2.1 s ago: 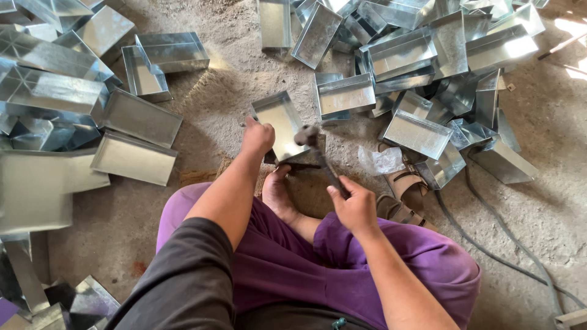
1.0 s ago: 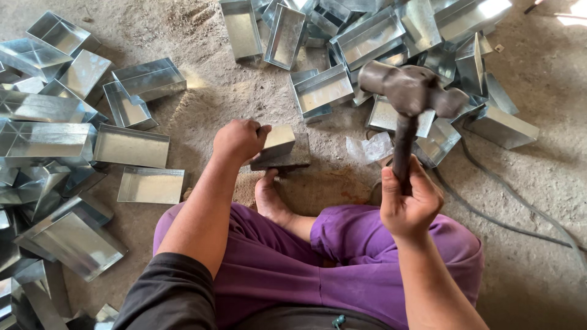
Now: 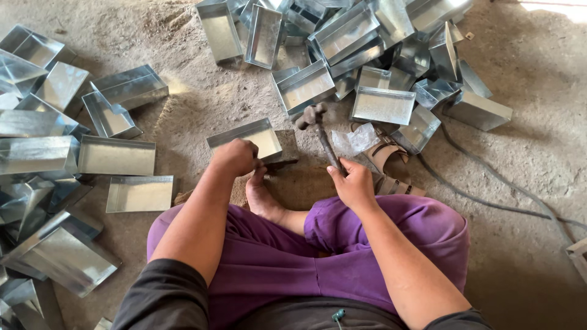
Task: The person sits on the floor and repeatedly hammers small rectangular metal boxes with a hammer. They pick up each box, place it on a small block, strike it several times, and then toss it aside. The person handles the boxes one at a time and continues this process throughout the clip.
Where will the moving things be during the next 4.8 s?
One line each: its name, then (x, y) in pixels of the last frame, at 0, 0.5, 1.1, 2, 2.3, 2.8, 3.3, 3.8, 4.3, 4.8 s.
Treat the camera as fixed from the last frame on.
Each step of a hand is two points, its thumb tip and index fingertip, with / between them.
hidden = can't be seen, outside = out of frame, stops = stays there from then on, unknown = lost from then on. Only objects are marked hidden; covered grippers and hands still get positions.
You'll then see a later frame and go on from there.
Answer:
ball-peen hammer: (322, 136) (310, 141) (314, 171) (302, 140) (314, 130) (307, 140) (336, 111) (306, 116) (328, 138) (315, 196)
rectangular sheet-metal box: (244, 142) (247, 145) (245, 133) (258, 152) (260, 152) (258, 150) (276, 135) (282, 138) (267, 142) (259, 148)
left hand: (263, 160)/(254, 155) (264, 173)/(244, 119) (245, 146)/(247, 107) (259, 182)/(258, 128) (257, 181)/(258, 128) (255, 174)/(258, 129) (275, 173)/(257, 115) (278, 175)/(261, 117) (269, 174)/(258, 120) (266, 176)/(256, 123)
right hand: (329, 168)/(334, 169) (322, 172)/(327, 162) (321, 187)/(324, 197) (311, 165)/(314, 149) (316, 163)/(320, 148) (315, 173)/(316, 169) (340, 150)/(341, 143) (320, 152)/(327, 133) (332, 170)/(331, 165) (316, 201)/(319, 207)

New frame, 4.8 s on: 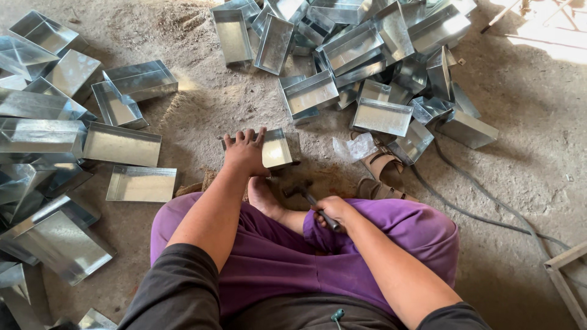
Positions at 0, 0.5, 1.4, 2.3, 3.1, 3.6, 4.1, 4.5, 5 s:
ball-peen hammer: (312, 202) (304, 200) (304, 198) (335, 181) (353, 139) (331, 155) (307, 160) (310, 165) (330, 160)
rectangular sheet-metal box: (260, 150) (264, 149) (396, 42) stops
rectangular sheet-metal box: (64, 247) (64, 247) (64, 247) (61, 241) (256, 152) (254, 154) (257, 151) (261, 159) (274, 145)
left hand: (268, 178)/(262, 126) (275, 183)/(274, 125) (199, 172)/(180, 148) (125, 220)/(123, 220) (242, 166)/(244, 161) (265, 180)/(260, 128) (265, 178)/(260, 128) (273, 164)/(255, 132) (261, 136)/(261, 124)
right hand: (313, 207)/(315, 213) (303, 207)/(305, 212) (302, 212)/(310, 213) (324, 176)/(328, 182) (346, 160)/(356, 136) (328, 171)/(332, 152) (315, 176)/(315, 160) (320, 182)/(321, 172) (338, 182)/(339, 169)

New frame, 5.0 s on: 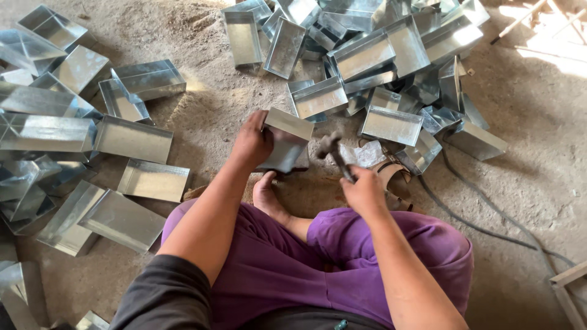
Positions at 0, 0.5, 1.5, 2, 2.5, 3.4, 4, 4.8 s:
ball-peen hammer: (338, 159) (489, 89) (376, 141) (325, 153) (528, 137) (311, 118) (354, 157) (335, 158)
rectangular sheet-metal box: (284, 140) (292, 140) (275, 144) (276, 142) (297, 143) (293, 146) (278, 156) (274, 143)
left hand: (270, 131)/(271, 119) (280, 140)/(278, 120) (274, 138)/(285, 136) (274, 138)/(282, 136) (280, 145)/(278, 129) (280, 146)/(279, 129) (267, 139)/(269, 136) (282, 173)/(269, 120)
right hand: (344, 181)/(346, 169) (405, 114)/(412, 104) (363, 155)/(365, 153) (330, 167)/(335, 155) (465, 143)/(478, 123) (319, 140)/(322, 124) (353, 179)/(355, 168) (340, 176)/(346, 161)

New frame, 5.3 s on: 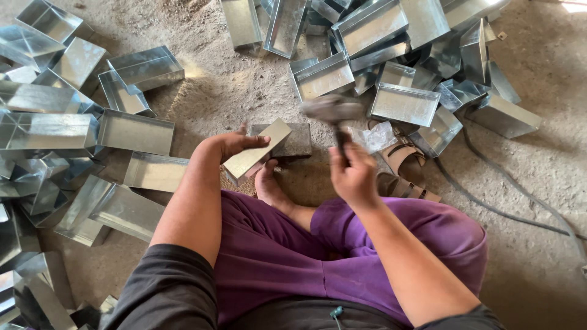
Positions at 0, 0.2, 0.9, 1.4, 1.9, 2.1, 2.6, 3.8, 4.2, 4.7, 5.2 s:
ball-peen hammer: (338, 130) (323, 135) (342, 140) (338, 130) (307, 138) (325, 128) (478, 126) (315, 136) (329, 135) (300, 139) (303, 144)
rectangular sheet-metal box: (257, 149) (254, 155) (267, 146) (257, 137) (254, 136) (254, 139) (290, 134) (256, 135) (257, 144) stops
left hand: (264, 142)/(239, 131) (265, 150)/(237, 116) (257, 154)/(257, 109) (254, 131)/(260, 122) (255, 133)/(258, 126) (259, 126)/(259, 121) (269, 134)/(268, 121) (256, 133)/(263, 127) (268, 145)/(257, 119) (258, 171)/(264, 120) (257, 173)/(261, 120)
right hand: (333, 149)/(338, 135) (324, 151)/(329, 138) (335, 148)/(334, 149) (336, 146)/(337, 138) (316, 148)/(320, 135) (327, 143)/(332, 130) (498, 124)/(456, 126) (321, 151)/(327, 136) (329, 149)/(335, 137) (309, 153)/(312, 138) (311, 156)/(314, 145)

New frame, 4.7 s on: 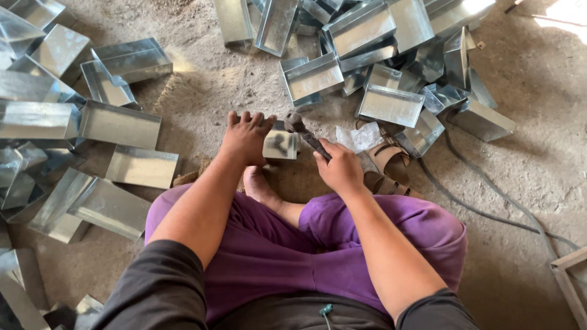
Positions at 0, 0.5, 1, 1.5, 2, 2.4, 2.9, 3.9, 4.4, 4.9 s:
ball-peen hammer: (308, 138) (311, 143) (310, 154) (316, 148) (394, 117) (324, 134) (370, 120) (323, 134) (390, 120) (344, 134)
rectangular sheet-metal box: (266, 140) (263, 139) (260, 139) (258, 134) (252, 147) (253, 146) (285, 122) (271, 138) (281, 116) (273, 128)
left hand: (262, 167)/(272, 116) (262, 169)/(269, 116) (266, 166)/(263, 112) (267, 165)/(262, 109) (262, 137)/(239, 124) (261, 141)/(243, 126) (286, 155)/(269, 101) (269, 167)/(278, 116) (283, 150)/(261, 96) (276, 146)/(265, 104)
right hand: (316, 152)/(321, 137) (318, 155)/(322, 144) (318, 167)/(324, 156) (320, 167)/(327, 157) (375, 149)/(382, 133) (327, 152)/(333, 139) (367, 147)/(383, 126) (328, 145)/(334, 134) (383, 143)/(393, 128) (346, 154)/(353, 140)

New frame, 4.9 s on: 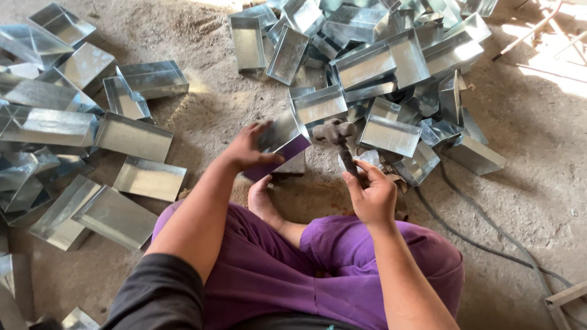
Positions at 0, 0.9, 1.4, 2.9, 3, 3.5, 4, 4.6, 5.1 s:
ball-peen hammer: (345, 153) (335, 158) (338, 168) (305, 155) (310, 156) (363, 133) (334, 129) (317, 150) (324, 187)
rectangular sheet-metal box: (275, 145) (265, 156) (262, 155) (265, 159) (265, 161) (285, 147) (292, 145) (269, 153) (274, 158)
left hand: (278, 162)/(267, 121) (268, 180)/(263, 131) (230, 102)/(201, 93) (259, 187)/(266, 137) (259, 186)/(266, 136) (284, 181)/(283, 133) (285, 179)/(280, 124) (263, 181)/(272, 132) (270, 185)/(268, 131)
right hand: (347, 172)/(354, 159) (334, 173)/(334, 169) (336, 174)/(336, 177) (313, 171)/(319, 161) (313, 169)/(319, 160) (360, 157)/(368, 144) (336, 150)/(343, 138) (322, 163)/(330, 153) (319, 195)/(321, 189)

